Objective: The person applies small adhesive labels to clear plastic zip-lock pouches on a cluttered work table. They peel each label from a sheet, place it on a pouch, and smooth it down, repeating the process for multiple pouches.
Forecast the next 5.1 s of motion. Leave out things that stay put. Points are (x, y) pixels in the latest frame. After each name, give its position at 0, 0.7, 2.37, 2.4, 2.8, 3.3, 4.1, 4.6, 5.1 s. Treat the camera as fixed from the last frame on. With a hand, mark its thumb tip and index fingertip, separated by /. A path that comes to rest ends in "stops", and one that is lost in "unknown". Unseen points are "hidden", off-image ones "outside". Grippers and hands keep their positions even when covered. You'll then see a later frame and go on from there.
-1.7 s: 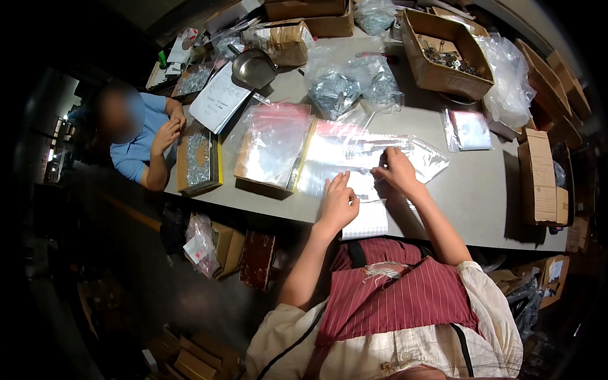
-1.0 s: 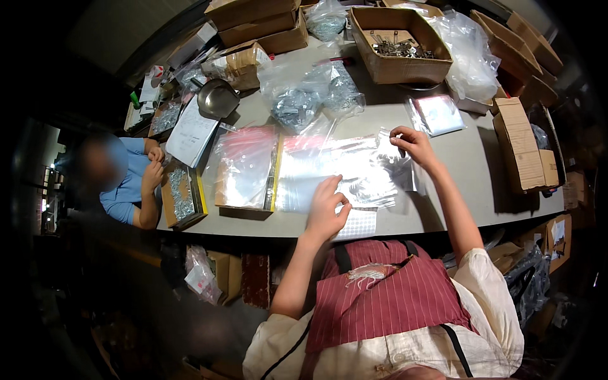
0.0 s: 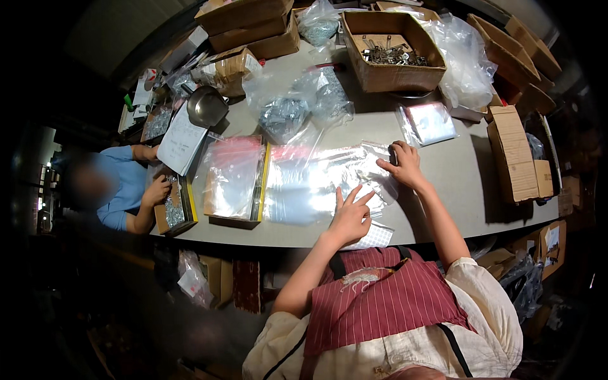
white label sheet: (373, 236) (373, 236) (373, 236) (373, 236) (326, 242) (252, 250) (313, 234) (340, 236) (345, 236)
clear zip-lock pouch: (376, 174) (364, 171) (380, 185) (379, 185) (356, 164) (231, 161) (235, 178) stops
left hand: (367, 218)/(364, 220) (365, 218)/(363, 215) (376, 227)/(376, 225) (377, 226)/(376, 223) (338, 228)/(336, 225) (278, 236)/(274, 234) (311, 215)/(313, 220) (333, 214)/(332, 216) (334, 211)/(335, 216)
right hand: (380, 168)/(393, 145) (378, 160)/(383, 150) (403, 172)/(397, 158) (402, 172)/(397, 158) (373, 157)/(371, 147) (244, 162)/(232, 146) (333, 224)/(336, 216) (346, 217)/(340, 206) (352, 216)/(346, 208)

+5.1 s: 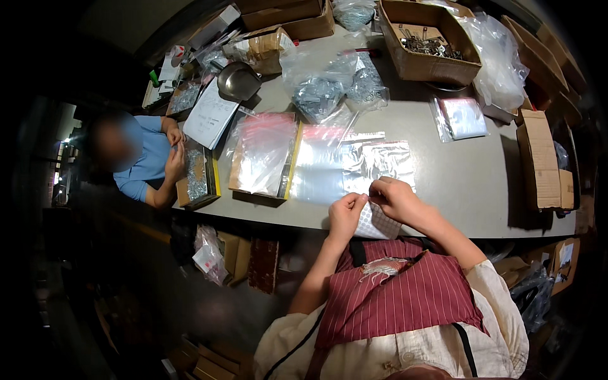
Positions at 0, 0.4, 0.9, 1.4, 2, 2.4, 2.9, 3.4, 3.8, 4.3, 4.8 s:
white label sheet: (375, 220) (369, 226) (387, 219) (392, 223) (392, 223) (392, 223) (382, 217) (379, 221) (367, 210) (357, 213) (396, 228)
clear zip-lock pouch: (389, 168) (389, 168) (406, 173) (446, 175) stops
clear zip-lock pouch: hidden hidden (377, 170) (382, 172) (419, 158) stops
clear zip-lock pouch: hidden hidden (363, 162) (363, 162) (360, 170) (377, 168) (405, 162) stops
clear zip-lock pouch: hidden hidden hidden hidden hidden hidden (328, 163) (328, 163) (328, 163) (335, 162) (361, 165)
left hand: (363, 196)/(363, 202) (350, 206)/(354, 209) (378, 200)/(375, 200) (390, 207)/(387, 205) (389, 205)/(384, 203) (378, 200)/(375, 198) (368, 198)/(367, 198) (366, 199)/(369, 204) (347, 189)/(344, 189) (341, 189)/(338, 189) (393, 206)/(392, 203)
right hand: (381, 203)/(376, 193) (394, 184)/(389, 178) (419, 168)/(427, 163) (387, 174)/(385, 165) (390, 167)/(384, 156) (392, 165)/(398, 148) (385, 202)/(385, 192) (384, 211)/(374, 194) (389, 179)/(388, 172) (404, 168)/(405, 163) (378, 168)/(379, 158)

